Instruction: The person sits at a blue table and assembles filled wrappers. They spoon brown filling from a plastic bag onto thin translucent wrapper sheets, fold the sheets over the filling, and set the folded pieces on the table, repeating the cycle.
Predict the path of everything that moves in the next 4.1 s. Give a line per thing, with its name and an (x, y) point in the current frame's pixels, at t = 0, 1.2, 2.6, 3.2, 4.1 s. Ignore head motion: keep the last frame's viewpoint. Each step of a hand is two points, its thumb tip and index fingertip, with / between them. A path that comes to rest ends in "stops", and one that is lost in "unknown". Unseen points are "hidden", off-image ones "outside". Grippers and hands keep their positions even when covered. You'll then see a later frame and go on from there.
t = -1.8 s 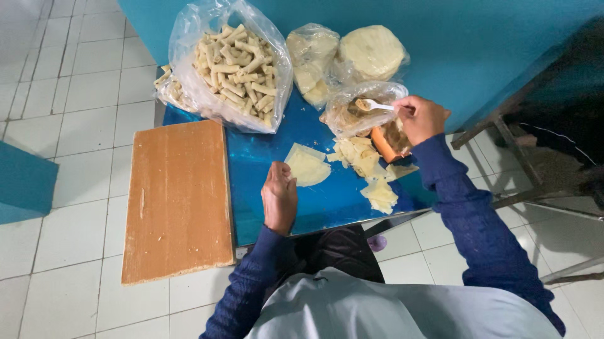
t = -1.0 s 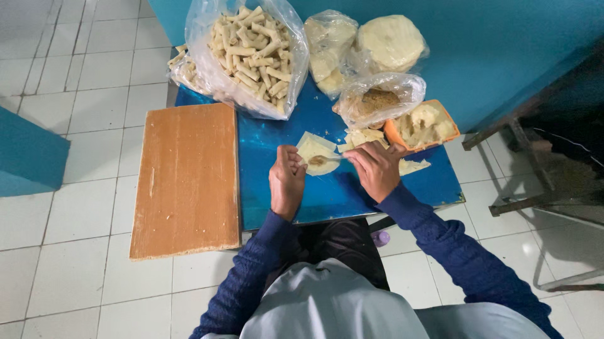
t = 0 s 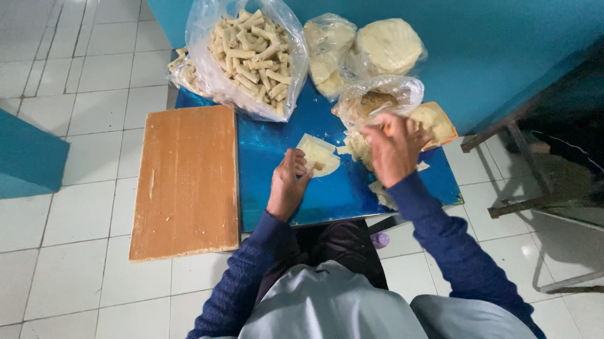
thin pale wrapper sheet: (319, 157) (315, 156) (315, 156) (312, 156) (315, 137)
left hand: (312, 173)/(303, 155) (316, 178)/(314, 164) (310, 162)/(310, 160) (309, 163)/(306, 152) (312, 179)/(314, 164)
right hand: (372, 139)/(365, 133) (328, 161)/(328, 159) (318, 166)/(318, 159) (326, 166)/(317, 152) (316, 137)/(308, 111)

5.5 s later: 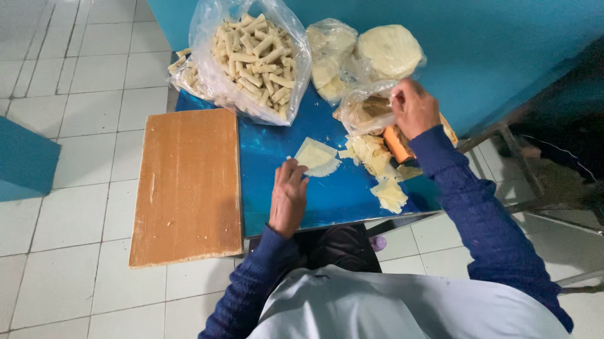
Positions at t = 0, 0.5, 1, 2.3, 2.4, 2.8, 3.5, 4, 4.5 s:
white plastic spoon: (389, 102) (383, 110) (392, 107) (381, 112) (381, 110) (388, 109) (327, 161) (335, 154) hidden
left hand: (306, 180)/(305, 168) (299, 169)/(293, 164) (296, 165)/(288, 160) (298, 164)/(292, 152) (298, 164)/(292, 153) (298, 164)/(293, 151) (302, 164)/(293, 149) (303, 164)/(296, 148) (309, 168)/(303, 151)
right hand: (392, 99)/(396, 95) (400, 107)/(397, 108) (416, 108)/(413, 105) (399, 109)/(395, 108) (405, 107)/(401, 106) (416, 112)/(413, 108) (350, 161)/(347, 159) (361, 159)/(355, 156) (370, 137)/(363, 129)

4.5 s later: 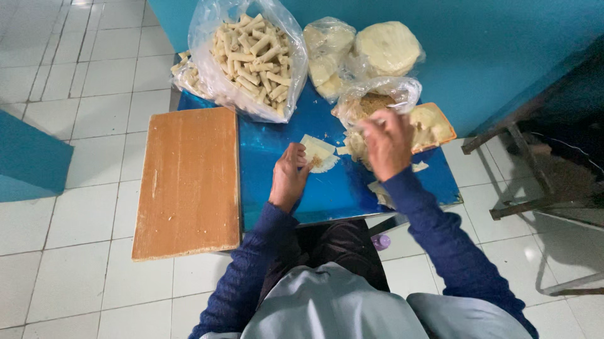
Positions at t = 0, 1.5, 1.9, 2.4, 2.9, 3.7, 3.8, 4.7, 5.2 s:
thin pale wrapper sheet: (318, 155) (312, 150) (312, 153) (312, 152) (313, 150) (315, 136) (317, 136) hidden hidden
thin pale wrapper sheet: hidden hidden hidden hidden hidden (318, 151) (318, 151) (332, 139) (317, 180)
left hand: (310, 166)/(304, 149) (304, 152)/(306, 149) (306, 158)/(308, 155) (306, 158)/(308, 153) (309, 158)/(307, 152) (307, 158)/(298, 151) (307, 155)/(299, 150) (330, 143)/(324, 128) (300, 186)/(293, 167)
right hand: (370, 135)/(363, 126) (319, 150)/(318, 144) (317, 160)/(315, 153) (316, 154)/(316, 150) (319, 155)/(319, 151) (327, 130)/(309, 110) (329, 131)/(306, 107) (389, 81)/(384, 80) (406, 98)/(408, 102)

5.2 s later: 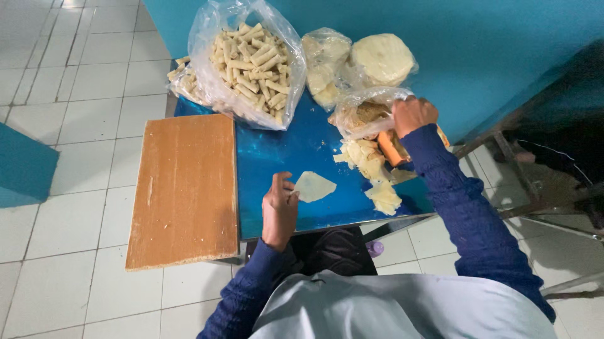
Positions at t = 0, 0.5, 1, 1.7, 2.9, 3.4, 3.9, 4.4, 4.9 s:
white plastic spoon: (389, 114) (375, 115) (383, 111) (323, 183) (370, 116) stops
left hand: (296, 193)/(288, 174) (294, 195)/(288, 176) (294, 195)/(286, 175) (299, 191)/(289, 170) (302, 195)/(295, 173) (305, 197)/(302, 170) (311, 199)/(307, 183) (303, 181)/(306, 181) (310, 200)/(305, 200)
right hand: (398, 107)/(400, 111) (389, 113)/(383, 117) (402, 110)/(401, 109) (340, 181)/(338, 179) (334, 186)/(336, 182) (327, 191)/(322, 177) (321, 185)/(321, 182) (315, 184)/(312, 179) (318, 205)/(317, 195)

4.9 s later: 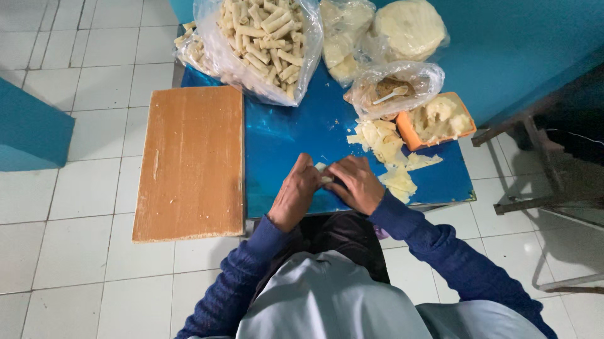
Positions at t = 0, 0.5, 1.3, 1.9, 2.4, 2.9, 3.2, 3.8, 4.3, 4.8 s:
thin pale wrapper sheet: (324, 173) (327, 182) (326, 173) (319, 156) (332, 138) hidden hidden hidden hidden hidden
left hand: (320, 181)/(315, 181) (323, 192)/(322, 184) (324, 177)/(324, 170) (307, 164)/(308, 148) (301, 169)/(302, 155) (298, 170)/(298, 157) (304, 172)/(304, 159) (307, 174)/(307, 158) stops
right hand: (328, 186)/(328, 176) (332, 188)/(332, 182) (346, 187)/(333, 172) (334, 158)/(328, 151) (336, 140)/(337, 136) (305, 23)/(295, 12) (370, 35)/(362, 42) (346, 38)/(332, 6) (347, 47)/(333, 28) (345, 34)/(335, 22)

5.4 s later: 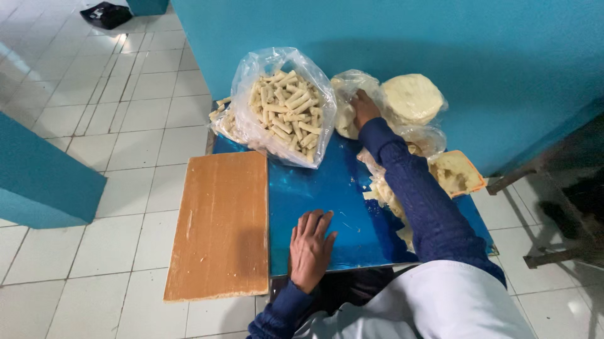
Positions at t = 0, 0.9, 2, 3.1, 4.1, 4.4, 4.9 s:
small stack of cut wrappers: hidden (383, 98) (322, 185) (314, 225) (319, 218) stops
left hand: (333, 233)/(329, 213) (338, 223)/(329, 199) (331, 193)/(321, 185) (310, 222)/(301, 218) (333, 228)/(313, 212) (331, 225)/(315, 215) (325, 219)/(316, 210)
right hand: (353, 108)/(342, 92) (379, 97)/(377, 76) (336, 185)/(338, 180) (358, 196)/(351, 197) (326, 226)/(331, 218) (336, 218)/(332, 216) (341, 214)/(331, 215)

